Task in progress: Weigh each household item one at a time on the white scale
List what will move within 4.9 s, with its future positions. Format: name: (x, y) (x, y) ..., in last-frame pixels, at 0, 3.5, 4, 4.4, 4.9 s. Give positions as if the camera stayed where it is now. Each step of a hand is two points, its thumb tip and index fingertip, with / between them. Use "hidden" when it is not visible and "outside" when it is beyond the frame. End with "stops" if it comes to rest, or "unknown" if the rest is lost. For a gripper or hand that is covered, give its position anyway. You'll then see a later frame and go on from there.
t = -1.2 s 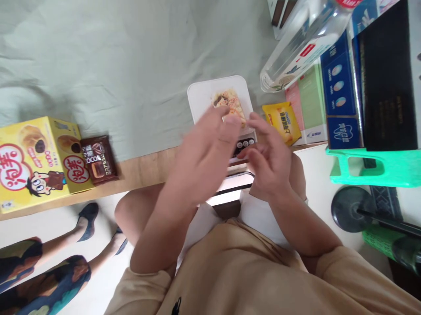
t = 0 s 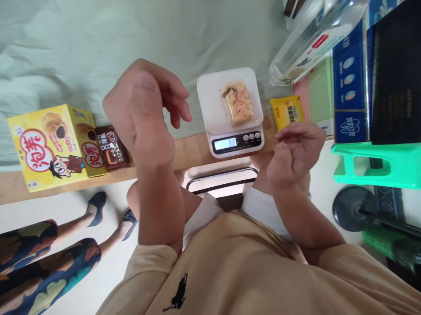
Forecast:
yellow soap packet: (287, 115) (290, 134) (287, 142) (279, 97) (235, 98)
left hand: (152, 79)/(182, 97) (274, 140)/(287, 143) (282, 138)/(292, 157) unknown

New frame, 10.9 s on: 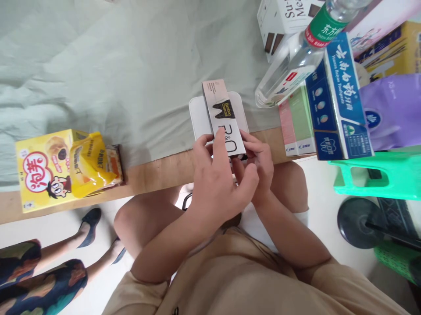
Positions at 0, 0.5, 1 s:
black and silver R&O toothpaste box: (224, 118) (220, 109) (216, 113)
left hand: (249, 164)/(228, 130) (244, 154)/(223, 124) (206, 129)/(196, 115)

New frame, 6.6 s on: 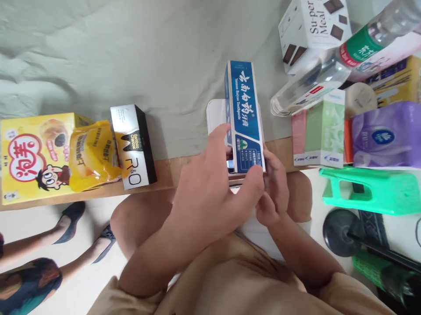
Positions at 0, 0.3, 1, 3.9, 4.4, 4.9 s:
blue Yunnan Baiyao toothpaste box: (244, 116) (122, 122) stops
left hand: (254, 165)/(238, 128) (235, 140)/(230, 138) (212, 106)/(225, 125) unknown
right hand: (254, 193)/(263, 150) (283, 173)/(280, 144) (287, 124)/(277, 123) (122, 184)/(152, 138) (148, 183)/(159, 144) (332, 192)/(337, 184)

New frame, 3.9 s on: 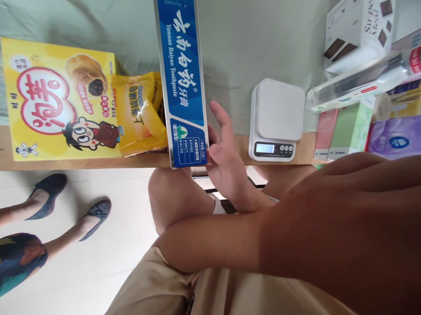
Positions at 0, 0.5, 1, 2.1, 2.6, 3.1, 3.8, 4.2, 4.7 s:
green and white toothpaste box: (352, 129) (352, 129) (352, 129) (405, 149) (340, 90) (300, 94) (309, 95) stops
right hand: (199, 146)/(206, 104) (231, 148)/(218, 111) (348, 181)/(351, 175) (376, 225)/(392, 206) unknown

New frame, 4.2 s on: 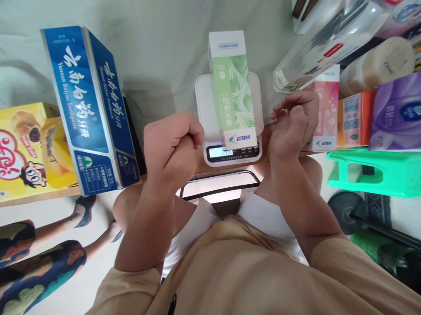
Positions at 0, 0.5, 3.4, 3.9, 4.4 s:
left hand: (199, 118)/(200, 151) (231, 118)/(238, 109) unknown
right hand: (294, 108)/(282, 104) (291, 113)/(287, 106) (122, 191)/(112, 144) unknown

